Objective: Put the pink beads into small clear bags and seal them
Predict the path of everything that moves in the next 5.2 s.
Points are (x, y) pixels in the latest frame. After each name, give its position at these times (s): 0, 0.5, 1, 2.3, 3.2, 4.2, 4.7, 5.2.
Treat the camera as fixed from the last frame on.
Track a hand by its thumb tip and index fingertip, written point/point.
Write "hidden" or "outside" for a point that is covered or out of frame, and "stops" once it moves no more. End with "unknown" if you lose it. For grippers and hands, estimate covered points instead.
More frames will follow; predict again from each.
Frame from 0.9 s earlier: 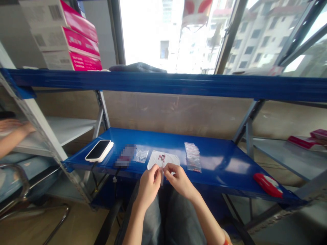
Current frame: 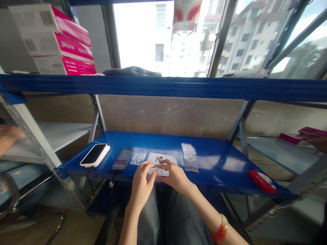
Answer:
small clear zip bag: (155, 175) (155, 178) (144, 173) (144, 178) (146, 176) (144, 178) stops
left hand: (155, 171)/(157, 168) (161, 183)/(157, 166) (151, 170)/(147, 163) (147, 169)/(145, 162) stops
right hand: (157, 178)/(154, 167) (160, 173)/(157, 170) (156, 160)/(155, 160) (157, 159)/(157, 158) (147, 161)/(147, 161) (156, 156)/(156, 157) (145, 165)/(145, 166) (158, 158)/(158, 158)

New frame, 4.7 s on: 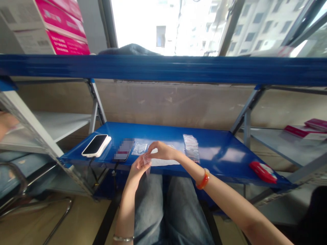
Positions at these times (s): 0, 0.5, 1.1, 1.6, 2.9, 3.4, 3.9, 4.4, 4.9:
small clear zip bag: (147, 167) (147, 168) (146, 168) (148, 168) (148, 169) (148, 169) (149, 171) (153, 174) (158, 167)
left hand: (151, 160)/(149, 152) (150, 161)/(148, 152) (150, 161)/(148, 152) (152, 161)/(150, 153) (151, 162)/(150, 153) (151, 162)/(149, 153) (148, 160)/(152, 155) (149, 157)/(157, 160) (154, 159)/(154, 159)
right hand: (147, 155)/(147, 156) (159, 148)/(160, 149) (160, 149)/(160, 149) (152, 141)/(154, 142) (163, 150)/(165, 149) (163, 148)/(164, 148) (153, 154)/(153, 155) (159, 162)/(157, 161) (164, 160)/(163, 162)

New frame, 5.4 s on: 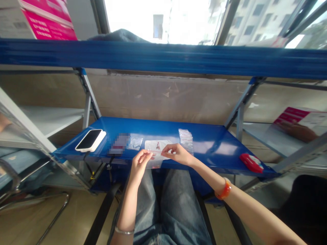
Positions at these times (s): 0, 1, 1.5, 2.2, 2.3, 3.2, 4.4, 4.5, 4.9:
small clear zip bag: (155, 159) (160, 172) (165, 177) (187, 167) (189, 157) (191, 153) stops
small clear zip bag: (135, 143) (135, 143) (135, 143) (135, 143) (135, 143) (136, 142) (148, 147) (150, 149) (155, 158)
left hand: (152, 153)/(152, 155) (160, 158)/(159, 164) (164, 161)/(163, 169) (185, 154)/(185, 157) (187, 149)/(186, 150) (139, 150)/(142, 143) (147, 156)/(149, 148) (150, 157)/(151, 147) (152, 158)/(154, 150)
right hand: (162, 154)/(162, 155) (158, 162)/(159, 165) (162, 165)/(164, 168) (188, 158)/(187, 158) (190, 151)/(190, 151) (171, 156)/(167, 147) (150, 153)/(148, 151) (152, 152)/(149, 152) (154, 154)/(151, 156)

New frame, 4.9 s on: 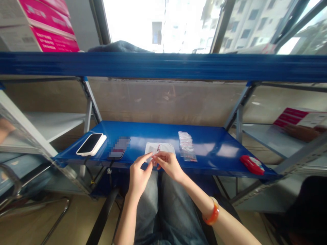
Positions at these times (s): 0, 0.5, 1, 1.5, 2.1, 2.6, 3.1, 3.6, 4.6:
small clear zip bag: (154, 161) (157, 167) (157, 171) (159, 173) (157, 170) (159, 161) (156, 165) (149, 164) (146, 166)
left hand: (151, 161)/(153, 154) (155, 162)/(156, 155) (155, 163)/(156, 165) (156, 161)/(158, 169) (155, 161)/(157, 167) (154, 160)/(155, 166) (159, 167)/(158, 160) (158, 167)/(153, 153) (148, 158)/(149, 153)
right hand: (153, 157)/(151, 159) (155, 159)/(153, 164) (155, 161)/(156, 168) (155, 160)/(157, 169) (156, 162)/(159, 169) (163, 160)/(161, 159) (160, 170)/(157, 160) (160, 149)/(157, 148) (156, 141)/(156, 141)

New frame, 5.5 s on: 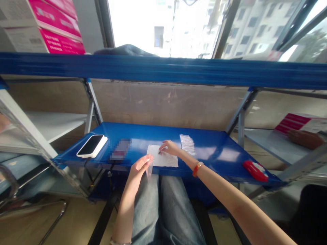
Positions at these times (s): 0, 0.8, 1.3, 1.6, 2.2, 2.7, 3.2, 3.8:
left hand: (150, 161)/(151, 155) (152, 161)/(152, 154) (152, 162)/(152, 154) (153, 162)/(152, 154) (152, 162)/(151, 154) (151, 163)/(150, 154) (150, 162)/(148, 154) (149, 161)/(145, 152)
right hand: (162, 150)/(160, 150) (152, 151)/(151, 151) (160, 154)/(164, 154) (161, 153)/(162, 153) (160, 151)/(162, 153) (160, 146)/(160, 147) (159, 145)/(157, 144) (160, 149)/(159, 150)

